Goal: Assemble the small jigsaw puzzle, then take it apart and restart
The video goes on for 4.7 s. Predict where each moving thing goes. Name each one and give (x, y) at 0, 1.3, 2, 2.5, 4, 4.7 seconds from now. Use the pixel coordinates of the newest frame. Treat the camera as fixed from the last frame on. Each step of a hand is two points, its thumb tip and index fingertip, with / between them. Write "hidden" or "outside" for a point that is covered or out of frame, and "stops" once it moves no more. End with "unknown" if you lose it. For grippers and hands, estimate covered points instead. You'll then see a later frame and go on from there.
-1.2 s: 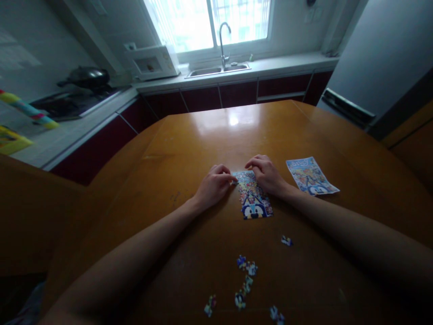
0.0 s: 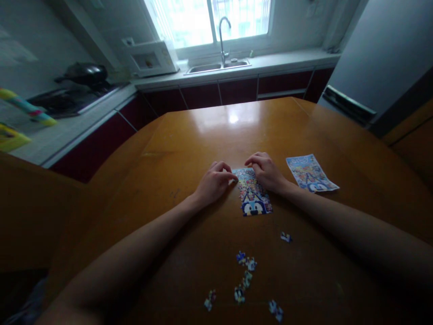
green multicolored jigsaw piece: (247, 279) (246, 283) (237, 180) (236, 182) stops
left hand: (231, 177)/(239, 182) (252, 279)/(248, 292) (235, 180)/(235, 180) (235, 182)/(235, 182) (235, 186)/(236, 185) (229, 183)/(236, 186)
right hand: (253, 163)/(245, 168) (253, 163)/(246, 168) (253, 163)/(246, 167) (253, 164)/(246, 168) (249, 179)/(238, 186) (249, 180)/(239, 187)

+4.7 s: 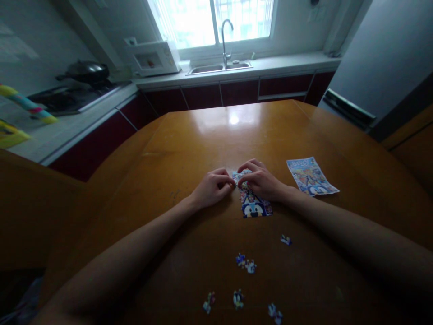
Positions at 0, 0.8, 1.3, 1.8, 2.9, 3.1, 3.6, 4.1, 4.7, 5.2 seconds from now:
left hand: (230, 185)/(237, 187) (232, 179)/(236, 175) (233, 181)/(238, 182) (230, 181)/(236, 184) (224, 181)/(233, 184) (226, 182)/(234, 186) (229, 181)/(235, 186) (226, 180)/(235, 183) (227, 179)/(236, 179) (229, 178)/(234, 178)
right hand: (249, 181)/(239, 188) (246, 178)/(237, 184) (248, 176)/(239, 181) (246, 180)/(239, 187) (250, 176)/(239, 180) (250, 179)/(239, 184) (249, 180)/(241, 187) (249, 178)/(240, 184) (249, 180)/(238, 183) (252, 171)/(242, 175)

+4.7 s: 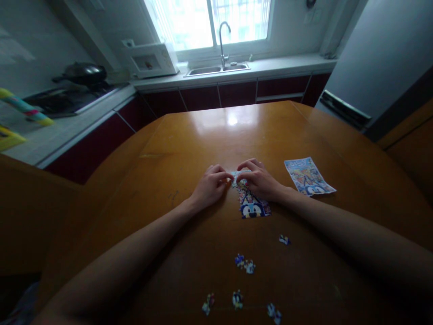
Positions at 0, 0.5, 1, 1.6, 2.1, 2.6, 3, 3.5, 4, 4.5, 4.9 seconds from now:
left hand: (226, 180)/(234, 180) (228, 179)/(233, 179) (228, 179)/(233, 179) (229, 180)/(233, 180) (229, 179)/(233, 180) (229, 179)/(233, 180) (229, 179)/(233, 180) (225, 181)/(233, 184) (226, 182)/(234, 186) (235, 192)/(241, 195) (241, 215)/(249, 219)
right hand: (247, 181)/(236, 184) (250, 172)/(240, 176) (251, 169)/(243, 173) (250, 169)/(243, 173) (250, 169)/(243, 172) (250, 169)/(243, 172) (250, 169)/(243, 172) (250, 170)/(242, 173) (247, 179)/(239, 184) (250, 171)/(243, 177) (251, 169)/(244, 175)

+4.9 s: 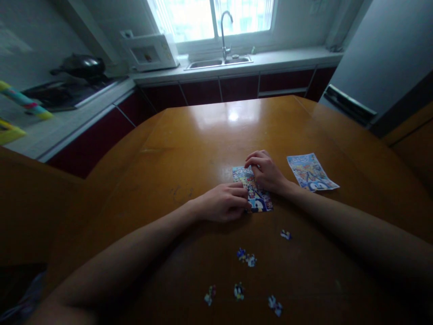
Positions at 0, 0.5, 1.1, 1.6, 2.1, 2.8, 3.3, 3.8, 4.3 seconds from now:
green, black and white jigsaw piece: (239, 291) (239, 291) (240, 294) (236, 185) stops
left hand: (242, 209)/(251, 214) (247, 228)/(250, 225) (248, 289)/(243, 302) (239, 184)/(237, 185) (239, 180)/(238, 179) (236, 188)/(240, 186) (227, 180)/(235, 185) (227, 181)/(237, 187) (228, 182)/(237, 189)
right hand: (253, 164)/(246, 171) (253, 165)/(245, 170) (253, 165)/(246, 170) (252, 165)/(246, 170) (252, 165)/(246, 171) (252, 165)/(246, 171) (250, 174)/(241, 179) (248, 179)/(239, 186) (247, 181)/(240, 190)

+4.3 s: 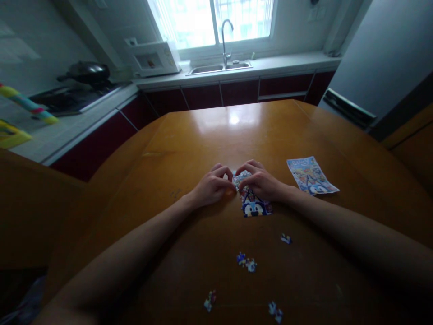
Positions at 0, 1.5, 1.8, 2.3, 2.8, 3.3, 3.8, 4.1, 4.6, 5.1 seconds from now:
green and red jigsaw piece: (210, 301) (210, 301) (210, 301) (210, 301) (209, 304) (217, 303) (235, 187) (236, 192) stops
left hand: (229, 185)/(237, 192) (227, 182)/(237, 189) (220, 178)/(228, 181) (219, 189)/(220, 189) (198, 308)/(201, 304) (212, 298)/(210, 307) (233, 187)/(233, 188) (234, 192)/(236, 192) (238, 193)/(239, 191) (241, 196)/(239, 195)
right hand: (247, 184)/(240, 193) (250, 181)/(239, 189) (253, 176)/(242, 180) (253, 169)/(245, 173) (252, 168)/(246, 171) (253, 166)/(246, 171) (253, 166)/(246, 171) (251, 168)/(245, 172) stops

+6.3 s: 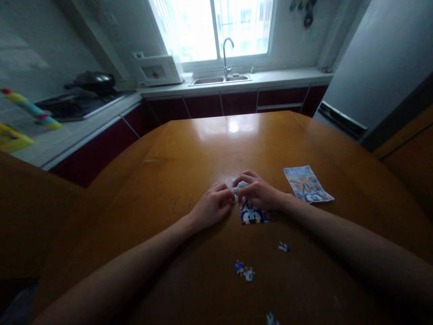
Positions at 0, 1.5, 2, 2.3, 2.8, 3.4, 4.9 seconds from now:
right hand: (247, 196)/(240, 205) (246, 194)/(240, 204) (247, 195)/(241, 204) (246, 195)/(240, 204) (247, 195)/(240, 204) (246, 195)/(241, 204) (246, 186)/(239, 192)

